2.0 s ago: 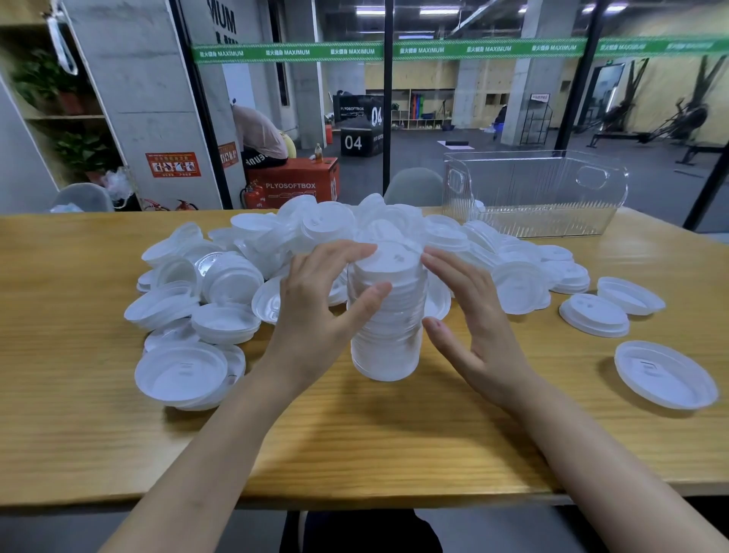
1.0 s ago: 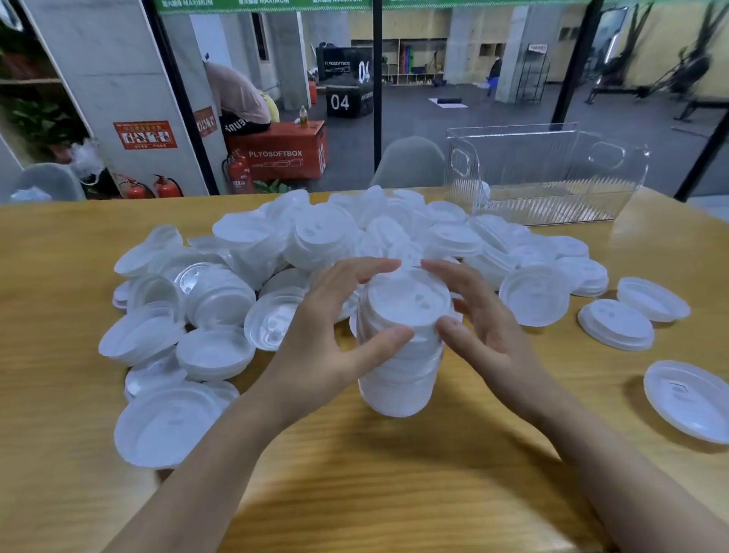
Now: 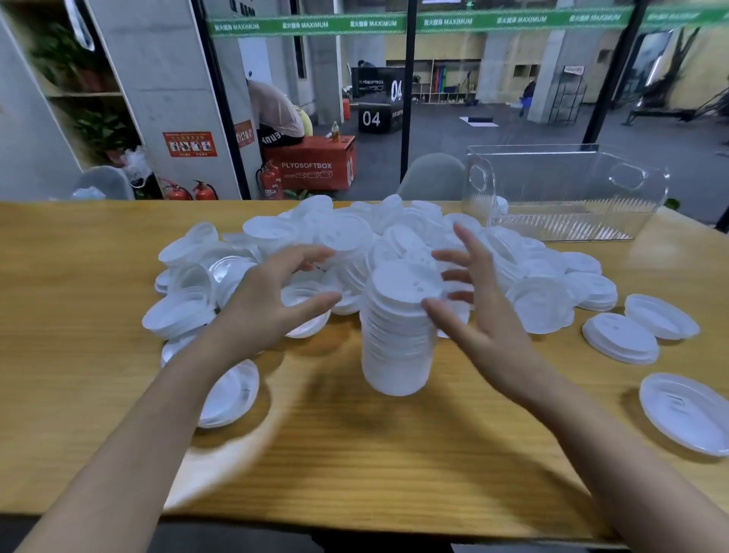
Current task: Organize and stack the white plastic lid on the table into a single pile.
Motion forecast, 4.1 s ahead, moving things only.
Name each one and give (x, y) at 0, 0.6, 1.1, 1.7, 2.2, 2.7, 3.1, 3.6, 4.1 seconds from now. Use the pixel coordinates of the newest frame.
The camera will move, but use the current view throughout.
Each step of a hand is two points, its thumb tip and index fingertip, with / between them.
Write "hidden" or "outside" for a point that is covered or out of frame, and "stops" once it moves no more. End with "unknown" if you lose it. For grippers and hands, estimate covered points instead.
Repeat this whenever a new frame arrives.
white plastic lid: (304, 309) (311, 292) (337, 323) (330, 350) (321, 276) (402, 270) (400, 280) stops
white plastic lid: hidden hidden hidden (334, 364) (318, 335) stops
left hand: (348, 294)/(337, 251) (312, 308)/(327, 269) (323, 308)/(323, 297) (347, 390)/(345, 318) (341, 295)/(316, 249) (416, 297)/(396, 240) (413, 311)/(396, 247) (330, 324)/(320, 294) (325, 349)/(310, 330)
right hand: (423, 302)/(453, 221) (454, 285)/(443, 242) (441, 301)/(431, 258) (449, 305)/(440, 263) (440, 311)/(426, 274) (470, 293)/(461, 252) (456, 302)/(443, 263) (452, 306)/(436, 269) (453, 306)/(439, 269)

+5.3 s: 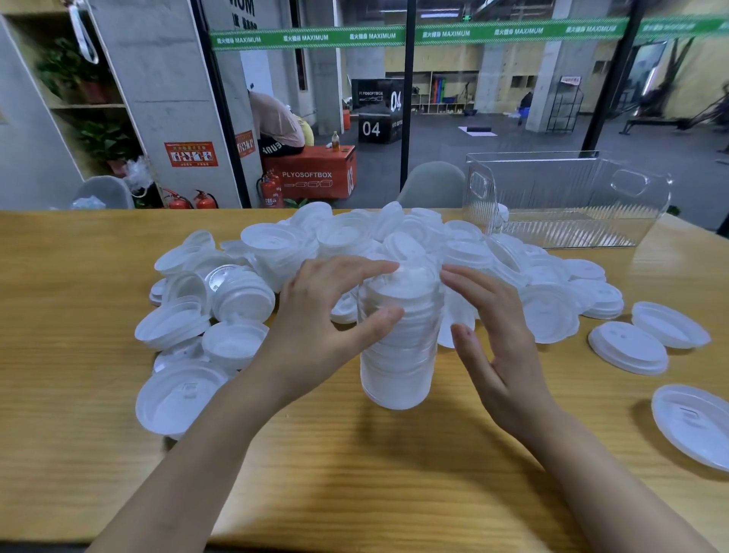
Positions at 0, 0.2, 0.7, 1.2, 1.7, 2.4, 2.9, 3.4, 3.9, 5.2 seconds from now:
white plastic lid: (181, 397) (181, 397) (181, 397) (239, 380) (275, 370) (294, 366) (321, 355) (331, 354) (314, 299) (403, 278)
white plastic lid: hidden hidden hidden hidden hidden hidden (307, 359) (320, 371) (323, 364) (323, 364)
left hand: (399, 308)/(401, 262) (401, 309)/(405, 263) (397, 315)/(389, 253) (282, 364)/(260, 326) (334, 361)/(313, 326) (319, 382)/(309, 319) (335, 382)/(306, 325) (335, 384)/(324, 327) (319, 325)/(298, 280) (338, 343)/(332, 295)
right hand: (458, 313)/(447, 269) (455, 316)/(438, 275) (447, 319)/(436, 276) (439, 325)/(436, 276) (438, 324)/(435, 278) (440, 325)/(434, 278) (442, 323)/(435, 277) (441, 322)/(434, 276) (445, 319)/(440, 272) (453, 317)/(446, 275)

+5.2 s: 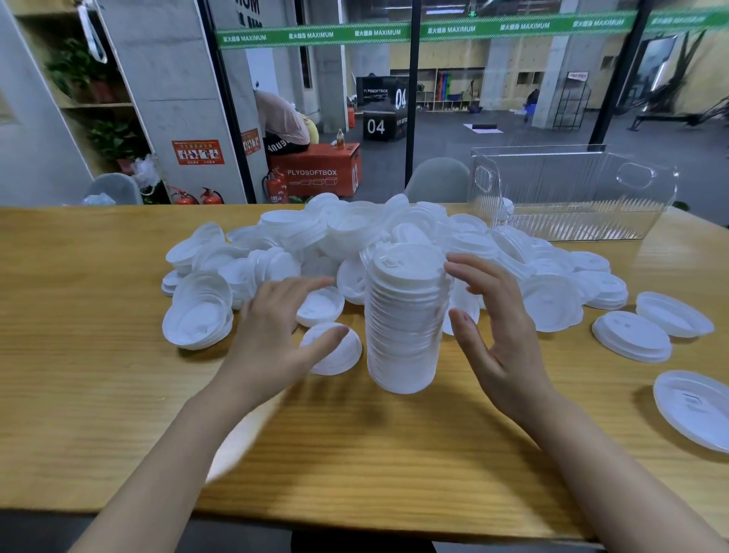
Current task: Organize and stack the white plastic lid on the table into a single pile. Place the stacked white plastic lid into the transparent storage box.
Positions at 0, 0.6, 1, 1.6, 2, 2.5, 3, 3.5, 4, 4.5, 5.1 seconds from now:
tall stack of white plastic lids: (406, 319) (406, 319) (406, 319) (406, 319) (406, 319) (406, 319) (407, 314) (520, 279) (707, 203) (686, 222) (684, 226)
white plastic lid: (331, 348) (329, 347) (328, 263) (410, 259) (408, 263) (405, 257) (411, 251) (534, 201) outside (710, 179) (706, 182)
left hand: (346, 327)/(339, 282) (336, 367)/(327, 330) (330, 285)/(310, 245) (412, 289)/(396, 227) (401, 287)/(394, 243) (388, 370)/(357, 291) (409, 394)/(390, 314) (514, 372)/(485, 274) (708, 276)/(667, 201) (683, 273)/(658, 223) (622, 247)/(619, 214)
right hand: (458, 300)/(451, 260) (454, 304)/(450, 263) (458, 301)/(455, 259) (456, 302)/(460, 251) (446, 308)/(444, 263) (438, 368)/(457, 303) (404, 390)/(427, 311) (511, 371)/(536, 285) (674, 278)/(708, 212) (665, 273)/(695, 232) (685, 231)/(719, 173)

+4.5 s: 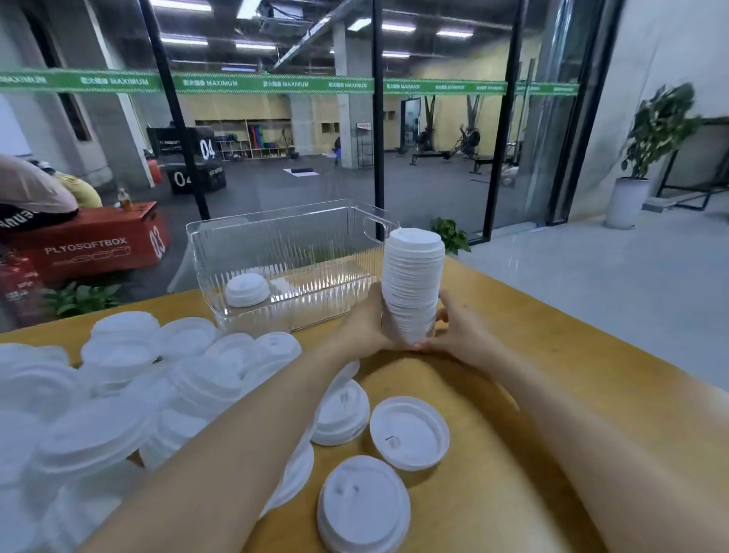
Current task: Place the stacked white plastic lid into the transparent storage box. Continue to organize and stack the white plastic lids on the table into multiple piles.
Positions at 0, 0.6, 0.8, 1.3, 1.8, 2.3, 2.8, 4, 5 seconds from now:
left hand: (420, 350)/(390, 289) (363, 328)/(355, 286) (352, 333)/(342, 292) (300, 401)/(297, 343) outside outside outside unknown
right hand: (410, 348)/(425, 291) (406, 304)/(410, 241) (411, 305)/(415, 247) (392, 391)/(387, 317) outside/(384, 547) outside outside outside outside

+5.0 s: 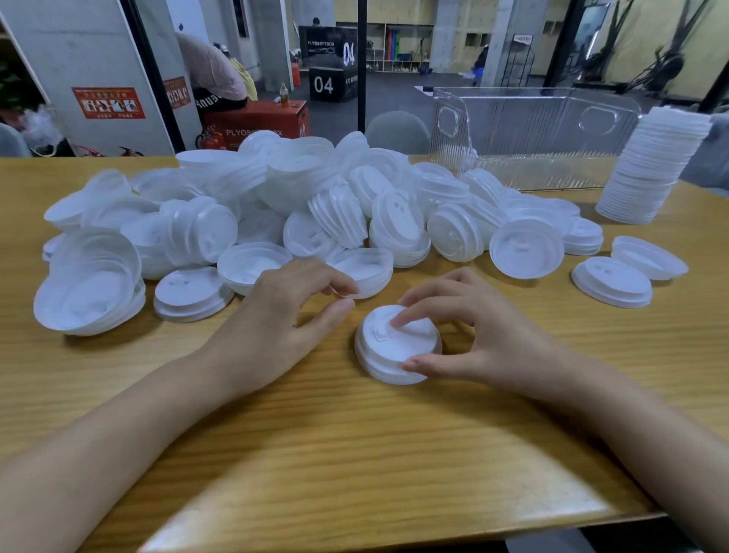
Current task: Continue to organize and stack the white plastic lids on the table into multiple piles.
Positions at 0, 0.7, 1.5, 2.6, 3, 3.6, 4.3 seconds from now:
white plastic lid: (398, 336) (434, 324) (434, 324) hidden hidden hidden hidden
white plastic lid: (453, 234) (453, 234) (489, 277) (447, 321) (439, 320) (440, 320) hidden
white plastic lid: hidden hidden (483, 295) (486, 289) (486, 289) (486, 283) (443, 313)
left hand: (353, 303)/(357, 293) (410, 314)/(414, 294) (398, 328)/(414, 319) (392, 327)/(412, 303) (398, 339)/(418, 316) (394, 333)/(414, 310) (393, 328)/(413, 287)
right hand: (405, 364)/(389, 326) (466, 245)/(483, 205) (494, 278)/(492, 242) (464, 361)/(450, 315) (454, 358)/(439, 300) (485, 300)/(486, 276) (465, 341)/(443, 302)

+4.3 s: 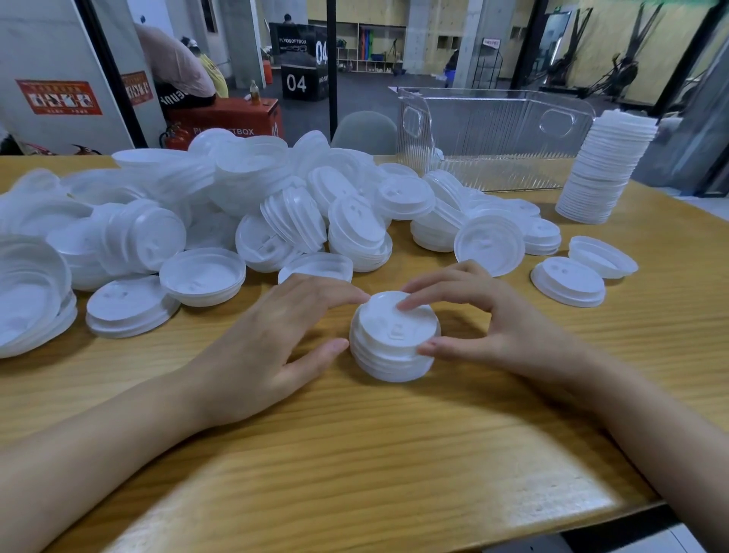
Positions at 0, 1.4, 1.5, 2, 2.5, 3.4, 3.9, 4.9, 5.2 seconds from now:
white plastic lid: (489, 245) (445, 254) (436, 255) (441, 286) (407, 289) (395, 322) (365, 359) stops
white plastic lid: (316, 271) (316, 271) (316, 271) (316, 271) (316, 271) (316, 278) (311, 274) (243, 336) (289, 315)
white plastic lid: hidden hidden hidden hidden hidden hidden (286, 267) (253, 350) (253, 350)
left hand: (345, 339)/(366, 295) (345, 343)/(369, 308) (346, 341)/(367, 307) (345, 341)/(368, 307) (333, 317)/(348, 286) (316, 307)/(306, 284) (265, 270)/(273, 264) (254, 363)/(248, 309) (286, 344)/(287, 282)
right hand: (419, 349)/(399, 308) (474, 237)/(440, 257) (494, 219)/(454, 238) (439, 300)/(444, 269) (433, 319)/(414, 278) (417, 340)/(394, 294) (413, 373)/(391, 305) (378, 395)/(358, 343) (427, 343)/(401, 298)

